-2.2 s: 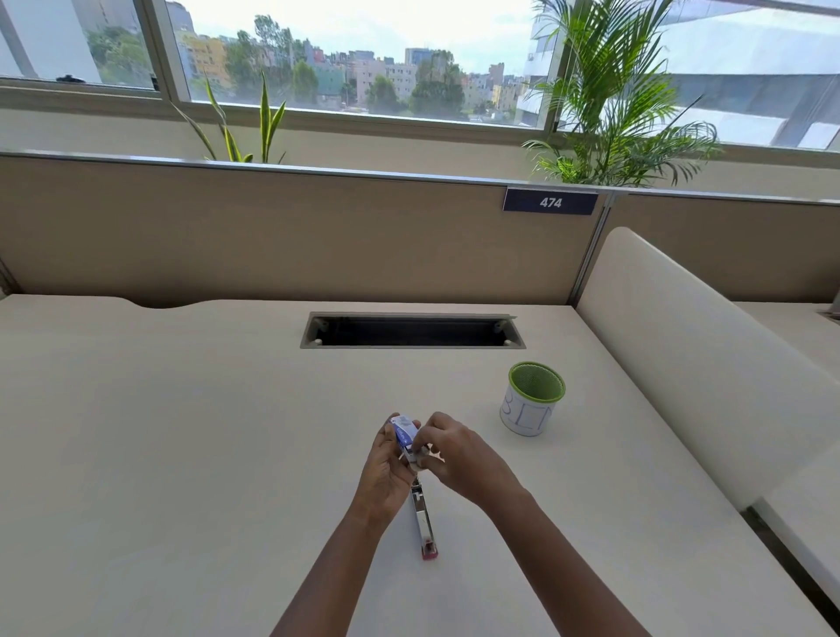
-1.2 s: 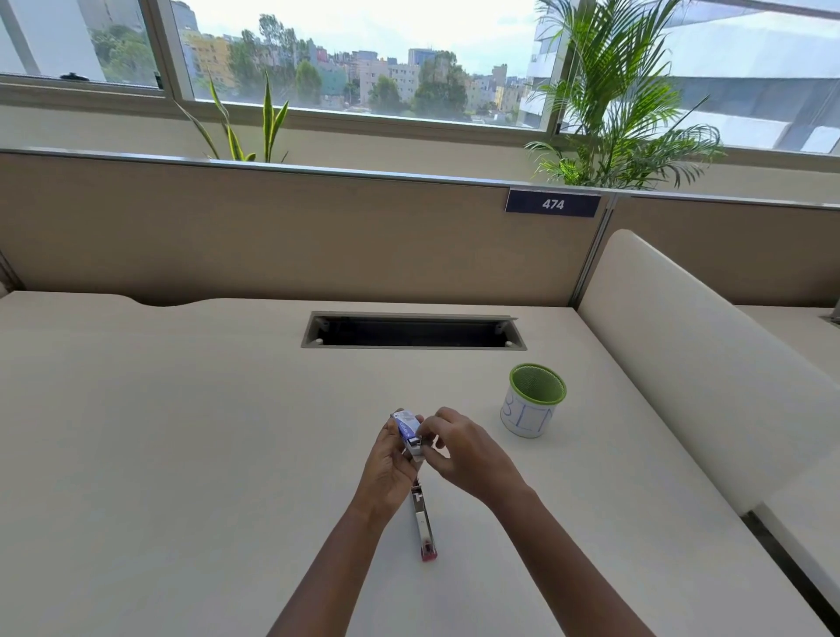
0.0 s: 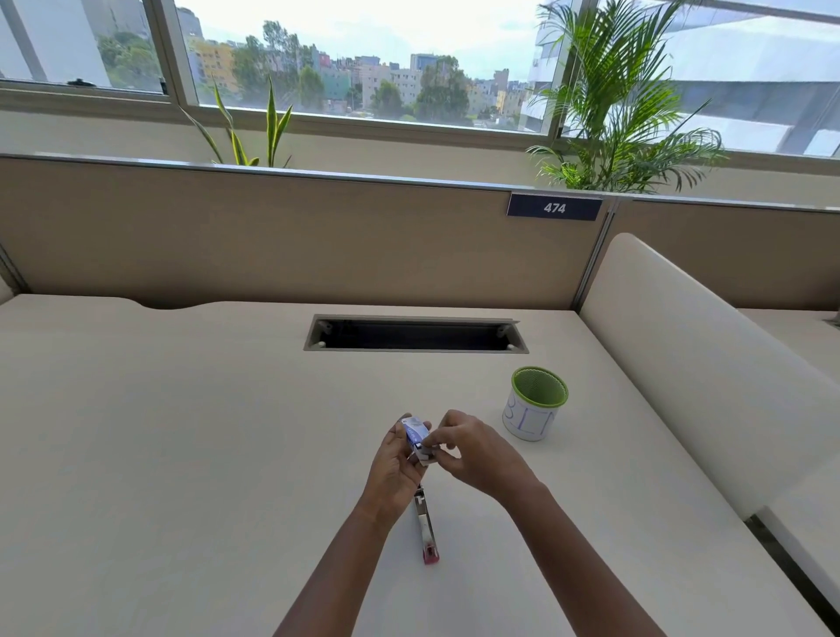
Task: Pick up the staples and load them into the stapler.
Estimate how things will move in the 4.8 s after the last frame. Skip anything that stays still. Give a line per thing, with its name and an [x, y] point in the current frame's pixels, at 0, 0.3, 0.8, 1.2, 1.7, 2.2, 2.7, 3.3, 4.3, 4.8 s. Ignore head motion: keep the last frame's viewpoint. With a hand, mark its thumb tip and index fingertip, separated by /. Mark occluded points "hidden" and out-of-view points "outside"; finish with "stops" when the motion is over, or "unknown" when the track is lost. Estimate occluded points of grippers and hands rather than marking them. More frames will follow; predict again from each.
small blue and white staple box: [417, 437] [416, 437] [411, 437] [405, 442] [400, 441] [407, 446] stops
left hand: [403, 425]/[417, 419] [400, 423]/[418, 423] [395, 424]/[410, 423] [387, 419]/[405, 428] [383, 417]/[404, 423] [391, 416]/[414, 420] [394, 419]/[417, 421] stops
right hand: [429, 443]/[419, 432] [433, 437]/[422, 422] [429, 451]/[427, 446] [423, 463]/[422, 463] [414, 455]/[414, 456] [418, 454]/[413, 448] [420, 433]/[417, 436] [426, 449]/[412, 442] [420, 446]/[407, 438] [419, 447]/[402, 442]

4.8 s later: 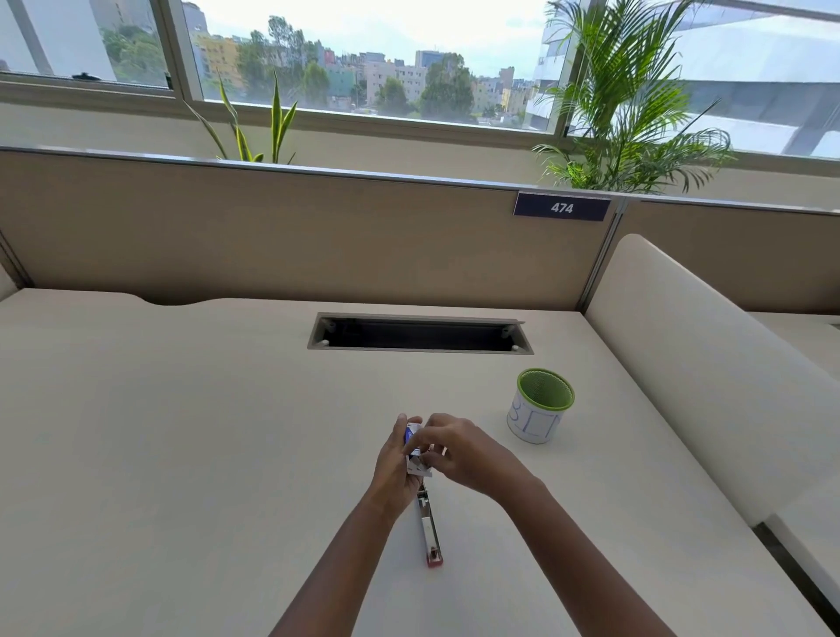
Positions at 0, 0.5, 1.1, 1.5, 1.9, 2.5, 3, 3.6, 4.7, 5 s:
right hand: [423, 450]/[407, 444] [424, 452]/[412, 446] [427, 448]/[414, 437] [419, 444]/[421, 441] [414, 450]/[411, 434] [420, 446]/[403, 436] [410, 446]/[405, 445] [416, 443]/[398, 431] [427, 428]/[419, 423] [426, 427]/[424, 422]

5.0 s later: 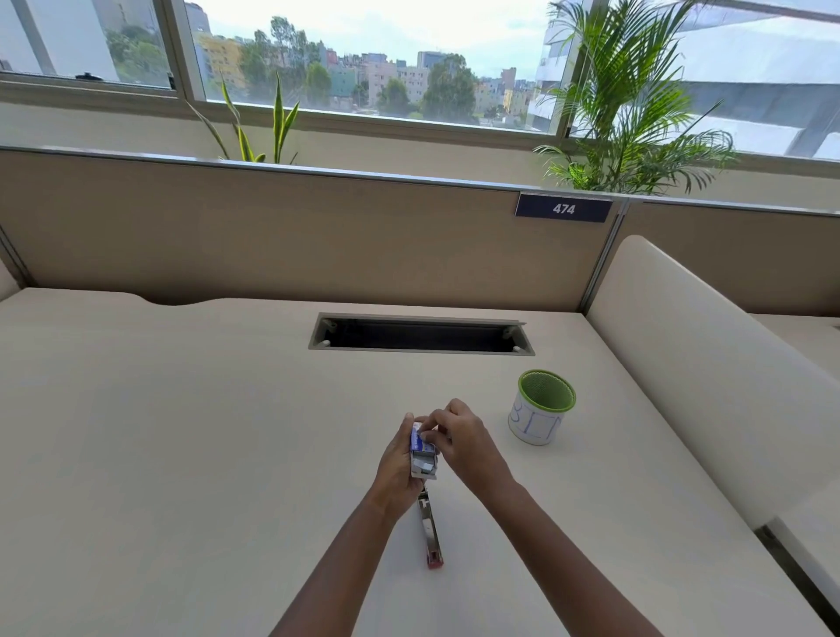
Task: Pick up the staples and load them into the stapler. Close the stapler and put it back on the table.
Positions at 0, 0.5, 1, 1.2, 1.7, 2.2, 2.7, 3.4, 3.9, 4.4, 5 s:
small blue and white staple box: [423, 449] [419, 443] [417, 443] [417, 447] [413, 444] [412, 445] [407, 444] [411, 440] [436, 445] [529, 458] [541, 471]
left hand: [407, 417]/[433, 425] [402, 414]/[426, 420] [397, 415]/[421, 420] [400, 418]/[424, 426] [397, 414]/[422, 420] [395, 415]/[420, 419] [393, 416]/[417, 420] [399, 415]/[422, 422] [422, 423]/[439, 430] [408, 440]/[414, 435] [397, 474]/[404, 462]
right hand: [427, 428]/[425, 423] [424, 435]/[422, 434] [426, 445]/[416, 443] [429, 449]/[414, 449] [419, 461]/[417, 450] [422, 454]/[415, 446] [414, 459]/[410, 448] [417, 442]/[418, 440] [425, 454]/[446, 445] [520, 468]/[542, 473] [461, 472]/[470, 466]

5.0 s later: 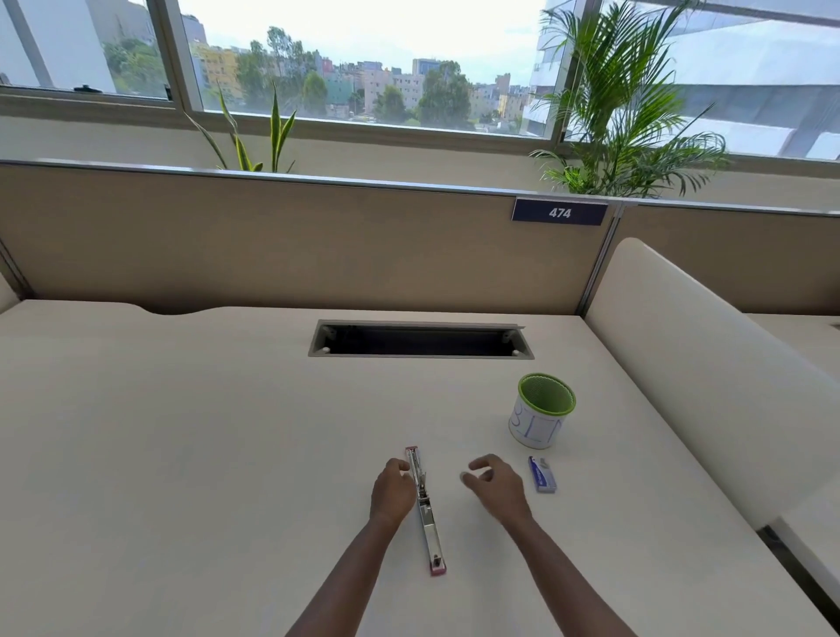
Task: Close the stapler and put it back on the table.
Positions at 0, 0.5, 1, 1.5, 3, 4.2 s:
metal stapler with red tip: [425, 510] [428, 516] [411, 514] [427, 505] [436, 521] [431, 527]
left hand: [399, 480]/[405, 468] [403, 485]/[415, 483] [403, 446]/[425, 472] [413, 445]/[436, 449] [431, 460]/[443, 463] [436, 471]/[455, 473]
right hand: [463, 477]/[471, 471] [421, 495]/[419, 490] [413, 489]/[406, 483] [445, 451]/[432, 449] [449, 454]/[432, 441] [478, 462]/[437, 458]

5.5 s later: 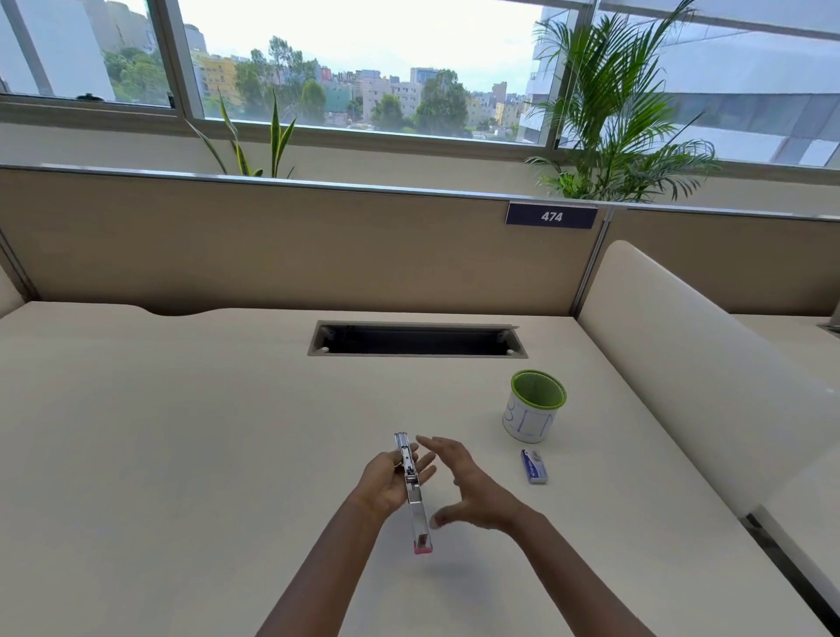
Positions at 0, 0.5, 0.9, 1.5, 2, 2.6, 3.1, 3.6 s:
metal stapler with red tip: [413, 491] [407, 489] [425, 456] [425, 453] [424, 456] [438, 456] [414, 454] [421, 450]
left hand: [409, 456]/[422, 451] [405, 456]/[417, 447] [423, 460]/[443, 455] [428, 435]/[444, 448] [425, 438]/[441, 443] [437, 442]/[460, 452] [409, 441]/[435, 446] [401, 463]/[387, 442]
right hand: [425, 522]/[415, 436] [428, 505]/[396, 444] [424, 438]/[420, 412] [420, 446]/[413, 445] [417, 446]/[411, 445] [424, 427]/[426, 445] [418, 470]/[408, 452] [420, 469]/[428, 459]

